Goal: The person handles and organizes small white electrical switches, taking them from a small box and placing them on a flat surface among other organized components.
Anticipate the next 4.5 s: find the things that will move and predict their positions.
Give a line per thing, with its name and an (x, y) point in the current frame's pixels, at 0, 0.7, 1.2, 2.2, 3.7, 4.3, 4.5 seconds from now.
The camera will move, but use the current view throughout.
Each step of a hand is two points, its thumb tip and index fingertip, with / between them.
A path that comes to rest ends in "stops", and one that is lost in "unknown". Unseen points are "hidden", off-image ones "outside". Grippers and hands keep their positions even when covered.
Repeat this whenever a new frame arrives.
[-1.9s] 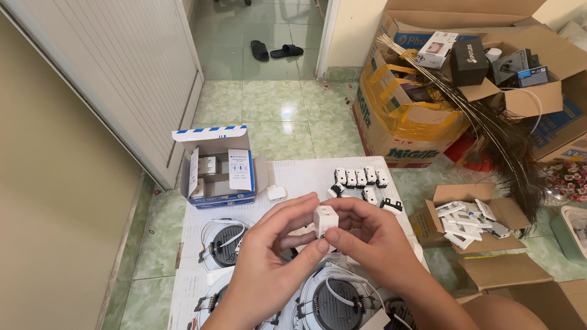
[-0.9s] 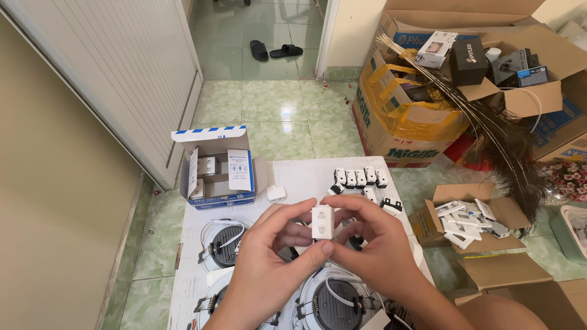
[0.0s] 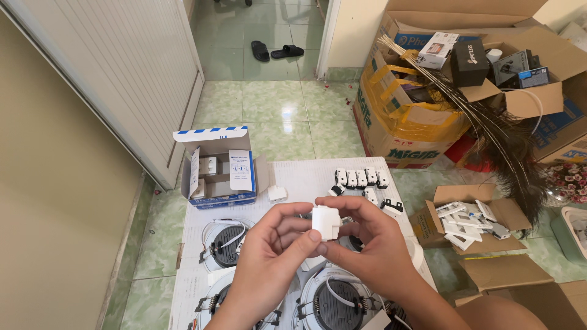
white socket module: (326, 223) (323, 222) (320, 219) (322, 220) (217, 182) (209, 186) (209, 187)
left hand: (316, 234)/(314, 211) (319, 238)/(313, 208) (316, 232)/(314, 210) (310, 227)/(314, 207) (192, 205)/(189, 201) (205, 212)/(196, 199) (202, 211)/(194, 205)
right hand: (315, 246)/(323, 207) (319, 242)/(323, 204) (319, 239)/(323, 204) (317, 242)/(324, 205) (220, 199)/(221, 173) (217, 201)/(216, 192) (247, 163)/(241, 158)

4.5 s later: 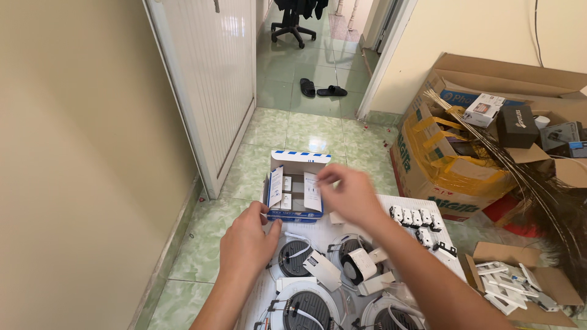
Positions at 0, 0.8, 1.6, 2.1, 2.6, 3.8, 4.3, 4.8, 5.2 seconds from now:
white socket module: (337, 218) (357, 215) (412, 248) (394, 251) (401, 250) stops
left hand: (277, 222)/(268, 216) (317, 241)/(305, 239) (417, 269)/(416, 228) (400, 271)/(395, 231) (405, 271)/(398, 235) (405, 275)/(394, 236) (402, 274)/(399, 238) (402, 272)/(393, 233) (402, 270)/(395, 237)
right hand: (321, 187)/(315, 182) (354, 226)/(351, 209) (411, 269)/(401, 234) (397, 268)/(385, 241) (398, 271)/(396, 238) (396, 276)/(393, 241) (404, 269)/(388, 240) (397, 271)/(394, 244) (393, 274)/(390, 240)

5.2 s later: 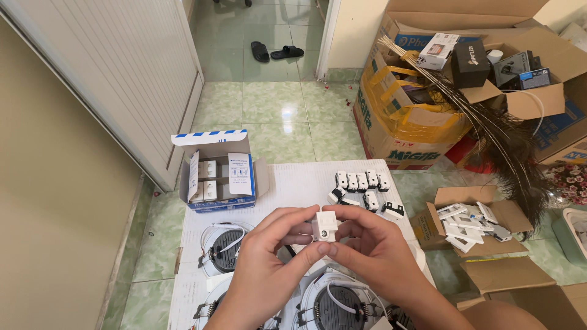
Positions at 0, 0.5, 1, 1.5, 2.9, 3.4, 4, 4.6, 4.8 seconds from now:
left hand: (327, 246)/(320, 210) (328, 249)/(328, 214) (328, 245)/(319, 207) (328, 250)/(326, 210) (327, 245)/(315, 217) (320, 240)/(317, 217) (314, 236)/(312, 213) (310, 231)/(315, 223) (311, 231)/(318, 220)
right hand: (325, 249)/(322, 212) (335, 235)/(321, 216) (327, 245)/(325, 209) (326, 251)/(327, 211) (325, 248)/(322, 214) stops

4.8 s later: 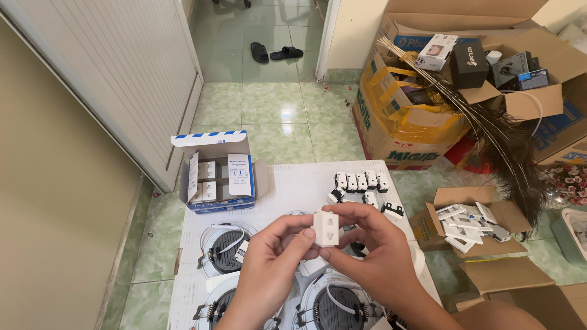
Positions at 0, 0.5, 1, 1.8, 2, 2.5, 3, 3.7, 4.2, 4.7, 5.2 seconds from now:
white socket module: (327, 229) (320, 229) (248, 203) (230, 184) (223, 187) (221, 188) hidden hidden hidden hidden hidden
blue and white socket box: (220, 178) (220, 178) (220, 178) (218, 176) (218, 177) (219, 185) (217, 180) (217, 182) (211, 183) (222, 157) (281, 155)
empty blue and white box: (224, 208) (224, 208) (224, 208) (224, 208) (224, 208) (224, 208) (224, 208) (224, 208) (224, 208) (216, 193) (203, 185)
left hand: (311, 232)/(318, 221) (315, 237)/(318, 219) (233, 207)/(238, 204) (200, 205)/(198, 193) (204, 208)/(201, 195) (206, 212)/(211, 206) (213, 216)/(213, 216) (212, 217)/(208, 205) (183, 200)/(176, 185) (193, 188)/(188, 187) (167, 191)/(173, 194)
right hand: (321, 251)/(329, 211) (316, 248)/(323, 211) (249, 221)/(243, 191) (232, 197)/(236, 177) (230, 195)/(235, 195) (253, 180)/(268, 168) (250, 191)/(241, 183) (254, 195)/(247, 195) (232, 209)/(226, 153) (245, 184)/(246, 125) (288, 177)/(303, 133)

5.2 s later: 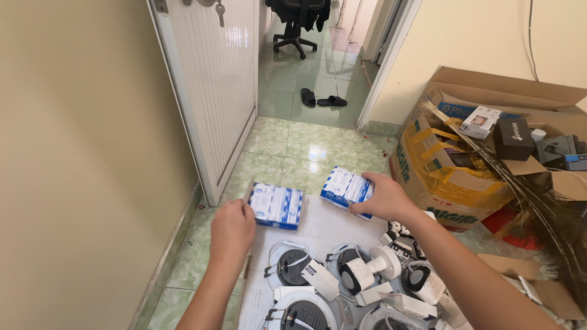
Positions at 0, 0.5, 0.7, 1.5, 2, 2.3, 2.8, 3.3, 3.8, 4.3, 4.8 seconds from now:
blue and white socket box: (349, 192) (296, 229) stops
empty blue and white box: (276, 205) (292, 201) (296, 208) (295, 210) (306, 209) (303, 213) (302, 203) stops
black and white switch module: (389, 237) (389, 237) (389, 237) (389, 237) (389, 237) (389, 237) (389, 237) (389, 237) (389, 238) (388, 238) (416, 309)
left hand: (244, 205)/(245, 208) (260, 205)/(261, 200) (264, 208)/(265, 200) (272, 211)/(271, 196) (276, 216)/(274, 200) (294, 229)/(269, 200) (286, 232)/(272, 205) (281, 236)/(268, 207) (272, 234)/(264, 204) (279, 245)/(262, 263) outside/(371, 321)
right hand: (349, 212)/(364, 176) (309, 236)/(312, 196) (338, 201)/(329, 171) (299, 226)/(315, 200) (327, 186)/(336, 165) (315, 234)/(342, 210) (309, 232)/(321, 201) (310, 236)/(321, 203) (328, 231)/(331, 197) (397, 240)/(383, 234) (418, 315)/(399, 293)

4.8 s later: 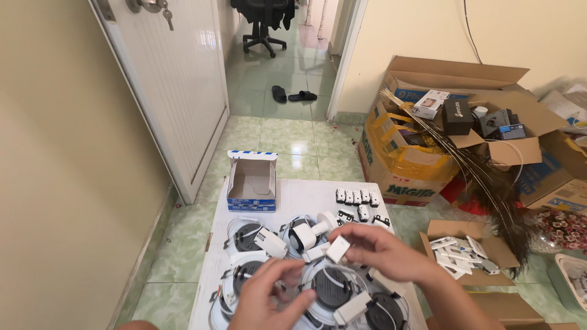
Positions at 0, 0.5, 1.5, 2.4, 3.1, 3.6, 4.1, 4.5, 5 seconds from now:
black and white switch module: (338, 249) (345, 309) (370, 292) (369, 291) (370, 293) (369, 294) (372, 288) (369, 289) (370, 293)
left hand: (314, 293)/(307, 266) (349, 326)/(347, 287) (377, 314)/(361, 264) (372, 316)/(368, 280) (371, 315)/(363, 267) (372, 316)/(370, 272) (371, 308)/(359, 264) (367, 305)/(360, 269) (367, 311)/(365, 274)
right hand: (343, 255)/(329, 242) (354, 295)/(337, 265) (365, 301)/(363, 264) (369, 290)/(361, 274) (363, 311)/(362, 265) (368, 297)/(357, 268) (363, 301)/(363, 264) (368, 304)/(362, 265) (369, 297)/(356, 269)

